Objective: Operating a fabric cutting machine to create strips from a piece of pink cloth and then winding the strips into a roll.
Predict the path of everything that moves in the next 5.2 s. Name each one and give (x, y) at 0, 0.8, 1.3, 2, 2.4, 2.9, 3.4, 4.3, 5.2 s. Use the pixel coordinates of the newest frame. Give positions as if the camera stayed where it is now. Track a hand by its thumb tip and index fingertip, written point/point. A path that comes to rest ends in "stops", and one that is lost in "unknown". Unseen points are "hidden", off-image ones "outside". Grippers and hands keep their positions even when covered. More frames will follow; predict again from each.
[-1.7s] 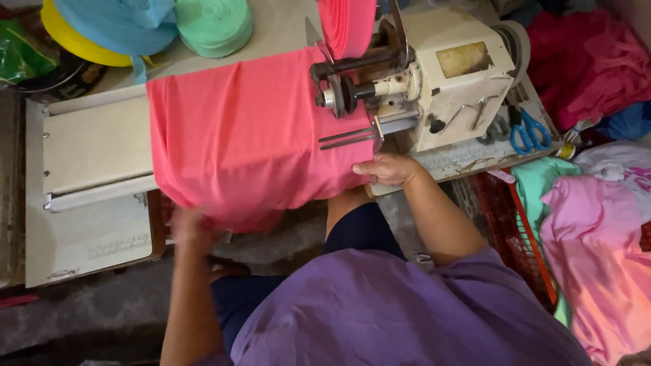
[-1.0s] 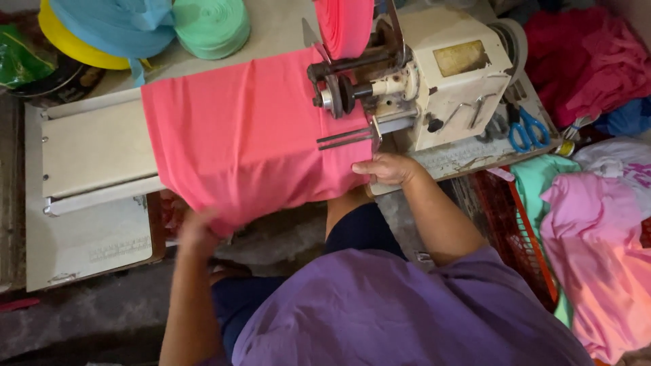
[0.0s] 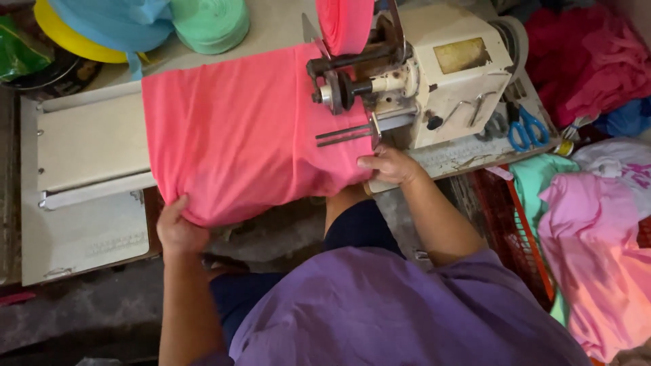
pink cloth: (252, 137) (228, 139) (169, 141) (136, 138) stops
large pink fabric roll: (344, 22) (344, 22) (344, 22) outside outside outside (169, 8) outside (73, 128)
metal winding roller arm: (396, 22) (396, 22) (396, 22) outside (343, 12) (341, 38) (339, 72) stops
left hand: (202, 209)/(203, 196) (146, 168)/(143, 169) (71, 156)/(43, 131) (211, 49)/outside outside outside outside outside (105, 196)/(99, 194)
right hand: (359, 167)/(351, 157) (298, 165)/(291, 184) (353, 120)/(349, 114) outside outside/(340, 7) outside (211, 3)/outside (26, 108)/(9, 59) (106, 178)/(100, 172)

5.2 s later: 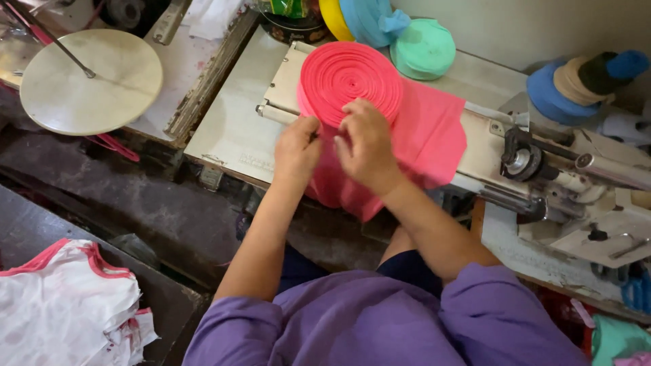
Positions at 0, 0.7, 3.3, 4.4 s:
pink cloth: (412, 137) (412, 137) hidden (349, 115)
large pink fabric roll: (350, 85) (352, 86) outside (89, 85)
left hand: (318, 139)/(316, 135) (318, 137)/(318, 134) outside (184, 108)/(172, 92)
right hand: (340, 130)/(347, 124) (341, 123)/(348, 124) outside (364, 189)/(357, 184)

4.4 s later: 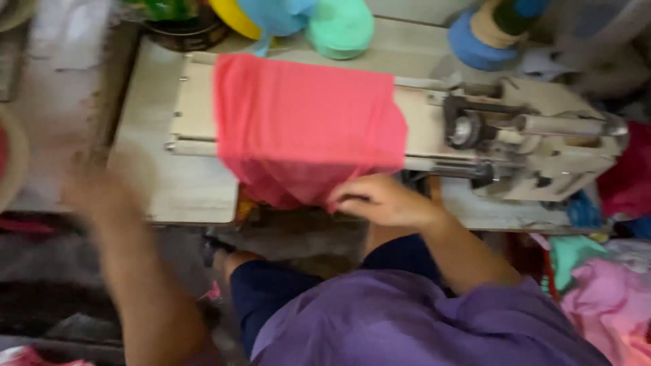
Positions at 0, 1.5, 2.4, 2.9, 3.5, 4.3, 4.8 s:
pink cloth: (308, 127) (367, 156) (345, 135) (376, 142) (373, 143) (369, 150) (371, 157)
left hand: (126, 151)/(109, 135) (299, 198)/(300, 184) (431, 168)/(442, 153) (387, 176)/(388, 150) (349, 199)/(344, 194) (339, 229)/(333, 215) (346, 226)/(344, 216)
right hand: (339, 201)/(330, 196) (467, 208)/(467, 211) (438, 197)/(439, 199) (483, 204)/(479, 209) (485, 204)/(482, 205) (462, 215)/(460, 207) (457, 215)/(452, 210)

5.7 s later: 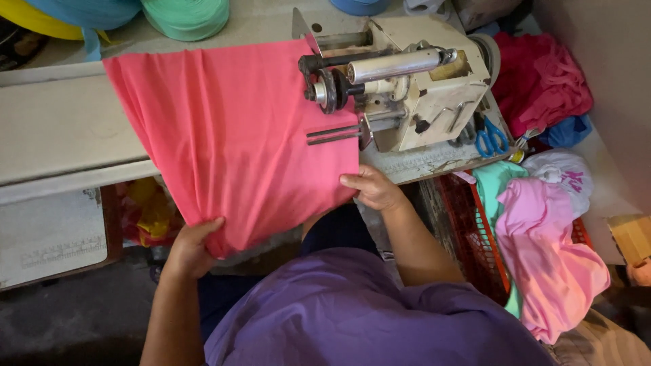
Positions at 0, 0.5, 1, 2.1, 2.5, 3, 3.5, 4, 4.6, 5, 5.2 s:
pink cloth: (244, 142) (248, 137) (251, 130) (215, 98) stops
metal winding roller arm: (394, 66) (394, 66) (394, 66) (394, 66) (394, 66) (394, 66) (394, 66) (380, 70) outside outside outside
narrow pink fabric strip: (310, 45) (310, 45) (310, 45) (310, 45) (310, 45) (310, 45) outside outside outside outside outside
left hand: (228, 220)/(226, 210) (241, 230)/(232, 214) (214, 180)/(214, 168) (333, 48)/(317, 58) (334, 65)/(329, 66) (330, 54)/(321, 63) (326, 35)/(330, 38) outside (338, 35)/(338, 32) outside outside
right hand: (341, 176)/(334, 173) (344, 178)/(337, 173) (341, 181)/(334, 176) (468, 59)/(463, 59) (350, 57)/(349, 49) (347, 45)/(334, 41) (341, 17)/(338, 14) (388, 62)/(370, 45) outside outside outside

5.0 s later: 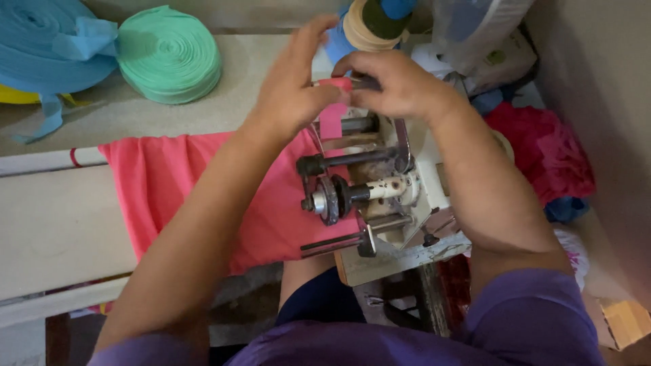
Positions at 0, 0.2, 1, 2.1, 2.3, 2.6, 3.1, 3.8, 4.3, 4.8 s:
pink cloth: (239, 203) (239, 203) (239, 203) (239, 203) (244, 198) (251, 216) (241, 212) (240, 216) (242, 207) (239, 190)
metal winding roller arm: (351, 85) (348, 87) (345, 93) (347, 116) stops
narrow pink fabric strip: (332, 102) (335, 98) (336, 100) (329, 119) stops
left hand: (341, 97)/(340, 37) (339, 105)/(322, 21) (326, 106)/(325, 32) (176, 316)/(155, 303) (220, 288)/(201, 268) (240, 332)/(238, 299) outside/(224, 348) (254, 349)/(241, 320) (235, 318)/(228, 308) (237, 298)/(227, 292)
right hand: (341, 95)/(337, 79) (346, 95)/(335, 78) (340, 104)/(333, 86) (376, 305)/(370, 286) (345, 270)/(349, 266) (350, 264)/(343, 256) (343, 271)/(337, 262) (343, 268)/(336, 260) (341, 275)/(339, 275) (339, 247)/(330, 237)

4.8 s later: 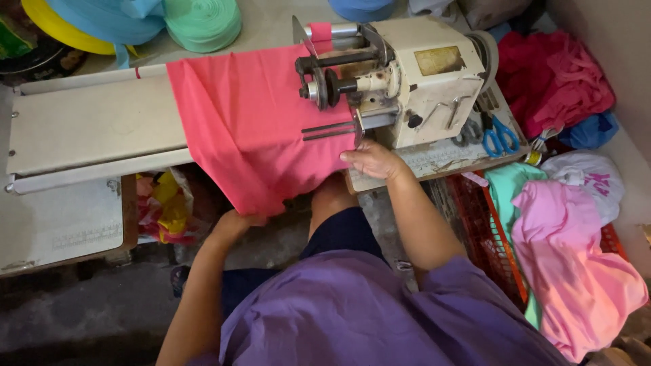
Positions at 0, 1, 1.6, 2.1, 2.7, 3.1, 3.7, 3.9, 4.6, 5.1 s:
left hand: (263, 214)/(256, 214) (240, 209)/(232, 203) (238, 206)/(236, 200) (234, 201)/(231, 193) (232, 201)/(230, 200) (241, 206)/(239, 199) (243, 200)/(239, 194) (233, 203)/(232, 192) (232, 193)/(230, 188) (221, 189)/(222, 183)

